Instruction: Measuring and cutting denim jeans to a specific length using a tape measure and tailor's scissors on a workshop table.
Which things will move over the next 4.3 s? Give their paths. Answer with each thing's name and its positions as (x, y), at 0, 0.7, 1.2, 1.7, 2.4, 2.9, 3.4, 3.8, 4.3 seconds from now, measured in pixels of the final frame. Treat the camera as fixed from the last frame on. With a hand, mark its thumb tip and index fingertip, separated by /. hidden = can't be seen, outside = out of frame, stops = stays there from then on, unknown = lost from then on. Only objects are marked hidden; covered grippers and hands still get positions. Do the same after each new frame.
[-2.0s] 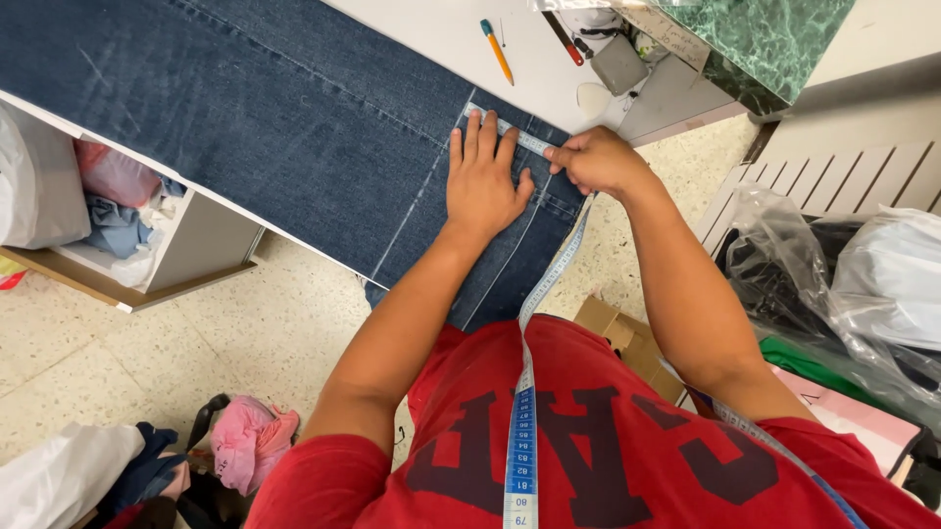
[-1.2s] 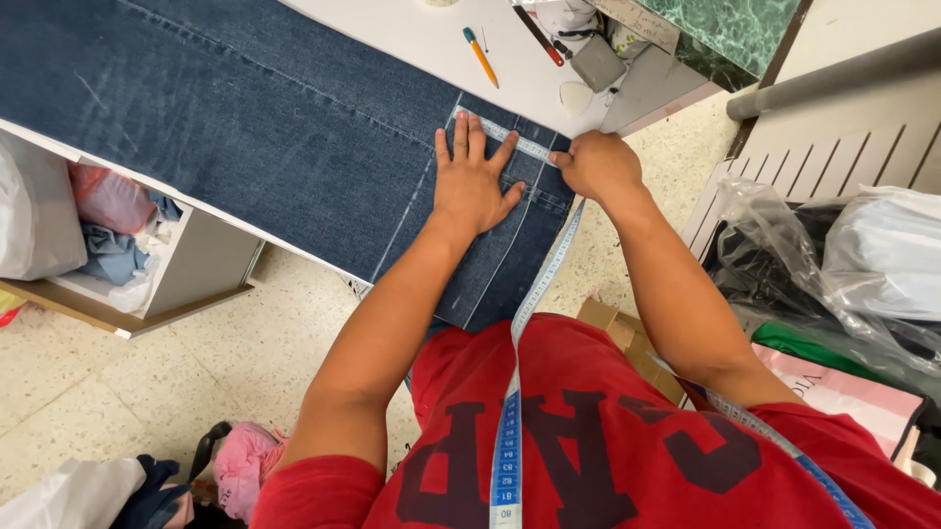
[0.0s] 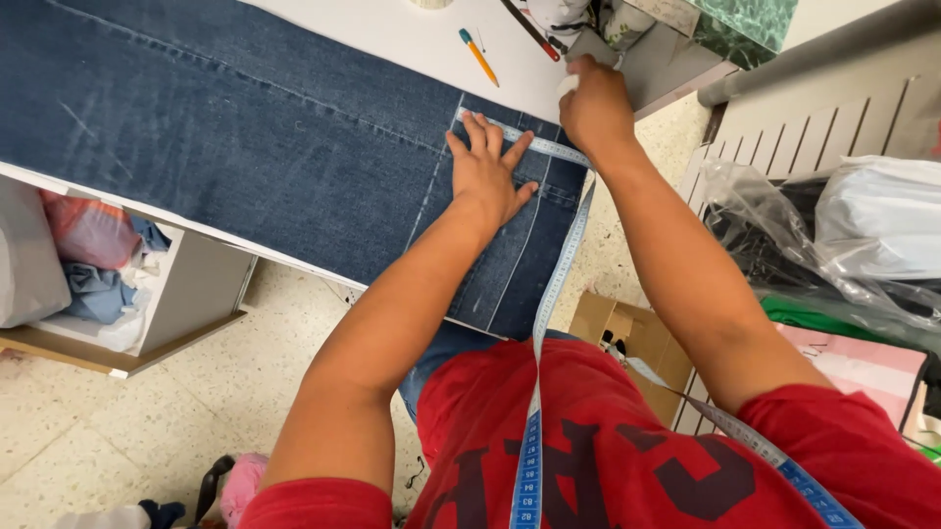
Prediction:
white tailor's chalk: (568, 85) (546, 146) (542, 142) (584, 130) (538, 212) (550, 210) (553, 208) (554, 204) (531, 187)
blue and white tape measure: (562, 264) (513, 289) (507, 288) (518, 275) (549, 306) (581, 336) (583, 339) (564, 341) (506, 343)
left hand: (538, 186)/(529, 129) (532, 196)/(530, 130) (533, 192)/(533, 130) (541, 190)/(532, 123) (505, 255)/(488, 201) (516, 241)/(492, 189) (517, 246)/(494, 192) (510, 254)/(505, 200) (499, 255)/(500, 199)
right hand: (575, 89)/(571, 68) (548, 152)/(558, 140) (543, 150)/(549, 136) (600, 135)/(603, 123) (519, 209)/(517, 205) (526, 207)/(528, 203) (526, 208)/(532, 200) (527, 203)/(540, 195) (533, 193)/(540, 188)

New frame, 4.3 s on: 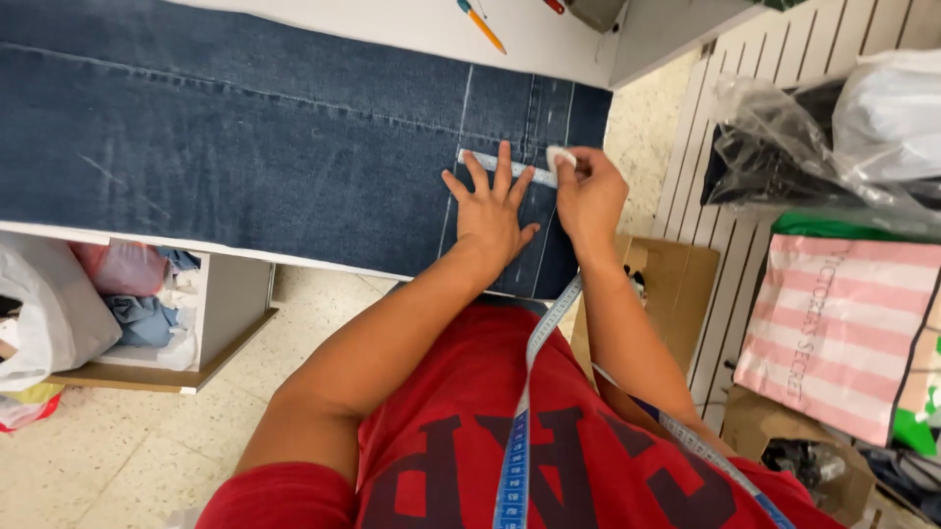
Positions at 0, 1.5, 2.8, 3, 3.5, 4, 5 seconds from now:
white tailor's chalk: (560, 157) (565, 180) (594, 179) (571, 219) (569, 245) (574, 246) (529, 246)
blue and white tape measure: (556, 312) (526, 292) (545, 283) (531, 299) (547, 328) (578, 348) (517, 364)
left hand: (535, 228)/(527, 172) (538, 231)/(537, 166) (537, 228)/(534, 165) (514, 252)/(509, 200) (519, 277)/(501, 234) (521, 273)/(504, 240) (493, 308)/(506, 245)
right hand: (562, 162)/(568, 155) (564, 185)/(580, 171) (568, 182)/(582, 158) (555, 220)/(548, 216) (552, 259)/(551, 251) (557, 261)/(555, 257) (529, 252)/(541, 239)

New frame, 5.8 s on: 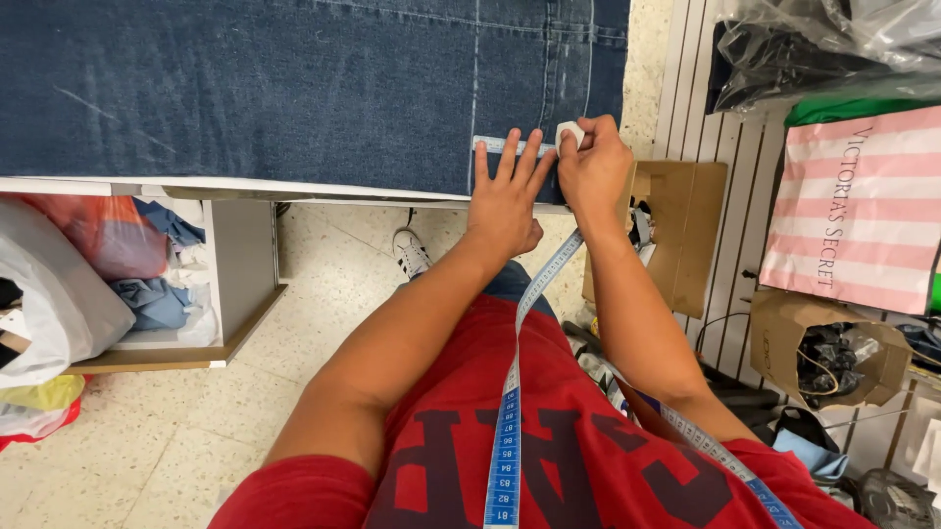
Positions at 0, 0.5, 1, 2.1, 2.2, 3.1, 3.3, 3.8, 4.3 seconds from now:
white tailor's chalk: (569, 135) (566, 128) (571, 166) hidden hidden hidden hidden (629, 160) outside
blue and white tape measure: (544, 276) (536, 270) (524, 265) (538, 252) (533, 243) (481, 279) (460, 322) stops
left hand: (531, 224)/(551, 151) (532, 221)/(549, 144) (532, 226)/(547, 148) (530, 219)/(549, 152) (524, 226)/(541, 164) (507, 217)/(549, 177) (504, 231)/(547, 184) (547, 176)/(541, 114) (538, 172)/(534, 105)
right hand: (569, 134)/(580, 127) (562, 130)/(573, 123) (561, 168)/(575, 153) (585, 157)/(591, 126) (580, 170)/(578, 154) (558, 303)/(556, 280) (569, 280)/(575, 255) (587, 167)/(587, 151) (570, 0)/outside

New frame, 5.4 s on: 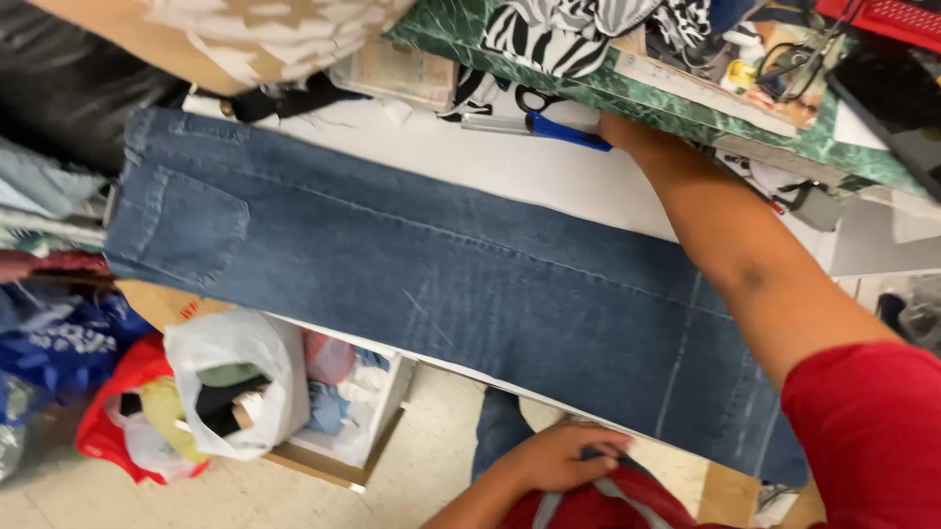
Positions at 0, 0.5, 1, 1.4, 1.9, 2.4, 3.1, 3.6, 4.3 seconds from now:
black-handled tailor's scissors: (547, 101) (565, 289) (686, 470) outside outside outside outside outside outside
left hand: (614, 463)/(630, 446) (443, 328)/(495, 321) (720, 476)/(713, 488) (787, 369)/(789, 338) (783, 308)/(792, 286) (695, 458)/(732, 422) (677, 434)/(711, 418) (691, 469)/(729, 419) (741, 433)/(756, 384)
right hand: (598, 117)/(613, 126) (589, 285)/(577, 267) outside/(687, 521) outside outside outside outside outside outside

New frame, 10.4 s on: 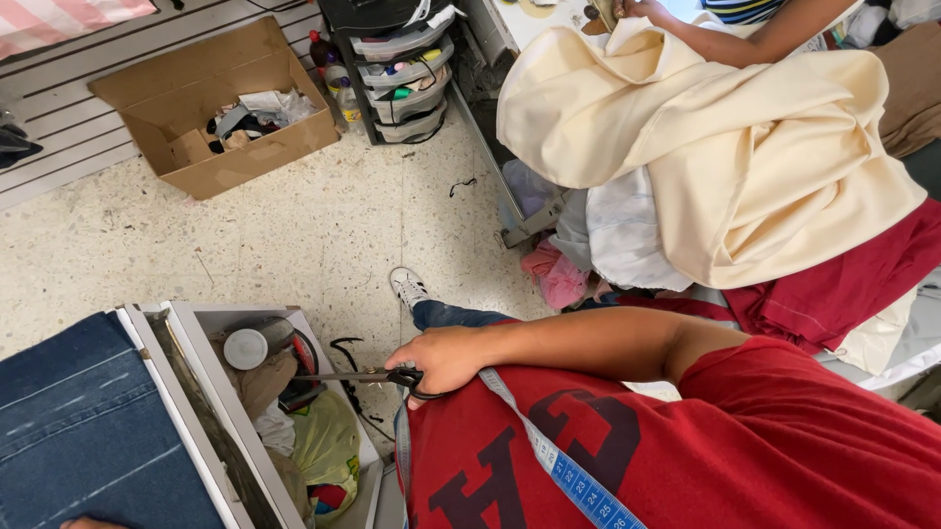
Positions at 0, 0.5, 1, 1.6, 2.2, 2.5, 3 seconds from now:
right hand: (409, 406)/(388, 368) (409, 407)/(390, 371) (411, 413)/(387, 382) (410, 405)/(390, 367) (405, 418)/(385, 382) (413, 411)/(393, 378) (429, 427)/(364, 376)

